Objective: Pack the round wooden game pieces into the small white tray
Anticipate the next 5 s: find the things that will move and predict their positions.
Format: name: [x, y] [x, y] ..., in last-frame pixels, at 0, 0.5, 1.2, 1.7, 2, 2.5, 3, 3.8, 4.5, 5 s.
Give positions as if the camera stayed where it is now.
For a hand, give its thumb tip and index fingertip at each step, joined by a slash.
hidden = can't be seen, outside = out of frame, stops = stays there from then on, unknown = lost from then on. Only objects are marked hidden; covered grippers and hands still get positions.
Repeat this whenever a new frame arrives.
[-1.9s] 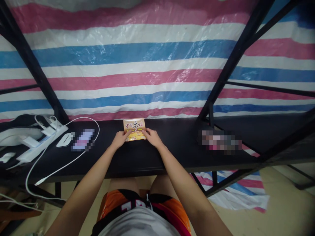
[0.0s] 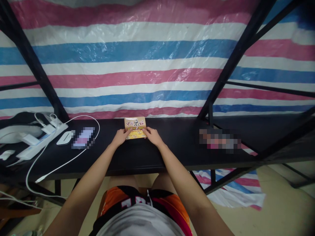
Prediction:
yellow printed box lid: [135, 127] [135, 125] [138, 125] [140, 123] [136, 123] [141, 130] [139, 136] [141, 125] [138, 122] [138, 123]
small white tray of game pieces: hidden hidden [138, 126] [139, 125] [137, 123] hidden hidden [139, 138] stops
left hand: [132, 129]/[131, 134] [132, 129]/[131, 131] [133, 129]/[129, 121] [134, 130]/[131, 127] [132, 130]/[131, 125] [136, 131]/[135, 125] [132, 132]/[129, 138] [130, 127]/[132, 129] [127, 125]/[128, 123] [128, 126]/[129, 125]
right hand: [143, 130]/[143, 133] [145, 128]/[147, 125] [141, 129]/[141, 126] [146, 127]/[147, 124] [139, 129]/[138, 126] [147, 125]/[145, 124] [144, 131]/[145, 134] [150, 123]/[149, 123] [149, 124]/[148, 121] [146, 127]/[147, 124]

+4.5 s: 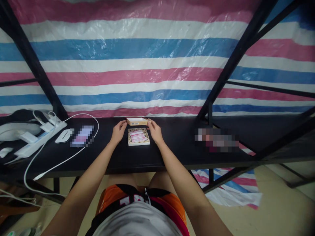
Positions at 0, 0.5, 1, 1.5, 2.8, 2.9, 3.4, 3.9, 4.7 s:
left hand: [127, 124]/[128, 121] [127, 124]/[129, 123] [129, 126]/[131, 125] [129, 125]/[130, 124] [131, 129]/[130, 128] stops
right hand: [149, 123]/[147, 120] [146, 126]/[146, 123] [144, 125]/[144, 122] [145, 125]/[143, 124] [145, 125]/[143, 130] stops

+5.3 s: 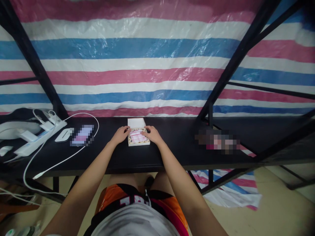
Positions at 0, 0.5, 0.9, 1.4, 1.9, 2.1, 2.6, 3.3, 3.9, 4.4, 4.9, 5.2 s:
folded red-and-white game sheet: [138, 136] [141, 131] [140, 132] [139, 130] [140, 131] [139, 131] [139, 131] [139, 131] [140, 132] [139, 131] [137, 129] [152, 126]
right hand: [142, 133]/[144, 128] [147, 129]/[147, 126] [143, 131]/[145, 126] [145, 128]/[145, 122] [144, 129]/[144, 123] [144, 129]/[144, 122] [144, 129]/[144, 123] [142, 130]/[142, 124] [142, 129]/[142, 124] [143, 128]/[144, 123] [142, 128]/[140, 131] [155, 126]/[153, 125]

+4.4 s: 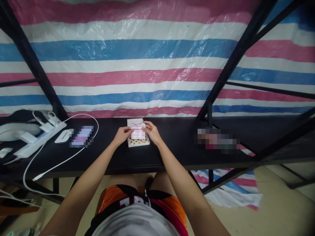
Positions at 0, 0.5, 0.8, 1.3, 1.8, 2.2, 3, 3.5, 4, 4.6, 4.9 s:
folded red-and-white game sheet: [138, 131] [136, 130] [151, 126] stops
left hand: [135, 130]/[133, 133] [132, 128]/[133, 131] [128, 128]/[129, 129] [129, 131]/[130, 129] stops
right hand: [142, 128]/[144, 123] [141, 129]/[140, 131] [154, 127]/[152, 125] [154, 129]/[152, 126] [150, 131]/[148, 131] [145, 130]/[143, 129] [144, 130]/[143, 130] [150, 130]/[150, 128] [148, 131]/[148, 129] stops

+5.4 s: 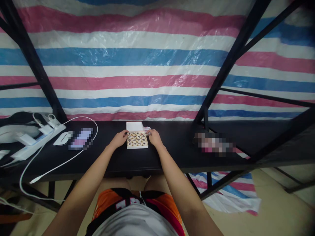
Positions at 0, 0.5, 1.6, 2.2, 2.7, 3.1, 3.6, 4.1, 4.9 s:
round wooden game piece: hidden [143, 135] [154, 133] [151, 133] [150, 134] hidden hidden hidden hidden
right hand: [151, 134]/[146, 133] [142, 134]/[142, 133] [155, 133]/[156, 130] [151, 133]/[151, 131] [150, 136]/[147, 129] [151, 136]/[144, 132] [151, 135]/[145, 131] [141, 138]/[140, 137] [139, 138]/[139, 134]

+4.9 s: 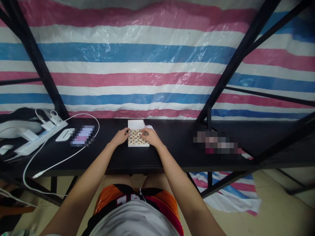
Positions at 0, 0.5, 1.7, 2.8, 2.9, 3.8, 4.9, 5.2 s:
round wooden game piece: [142, 133] [156, 131] hidden [156, 133] [156, 133] [156, 133] [155, 131] hidden
round wooden game piece: hidden hidden [146, 137] [161, 131] [160, 131] [159, 131] hidden hidden
right hand: [141, 136]/[140, 132] [158, 130]/[157, 128] [145, 139]/[145, 136] [162, 130]/[162, 131] [161, 130]/[161, 130] [161, 134]/[158, 131] [157, 133]/[157, 132] [149, 133]/[148, 133]

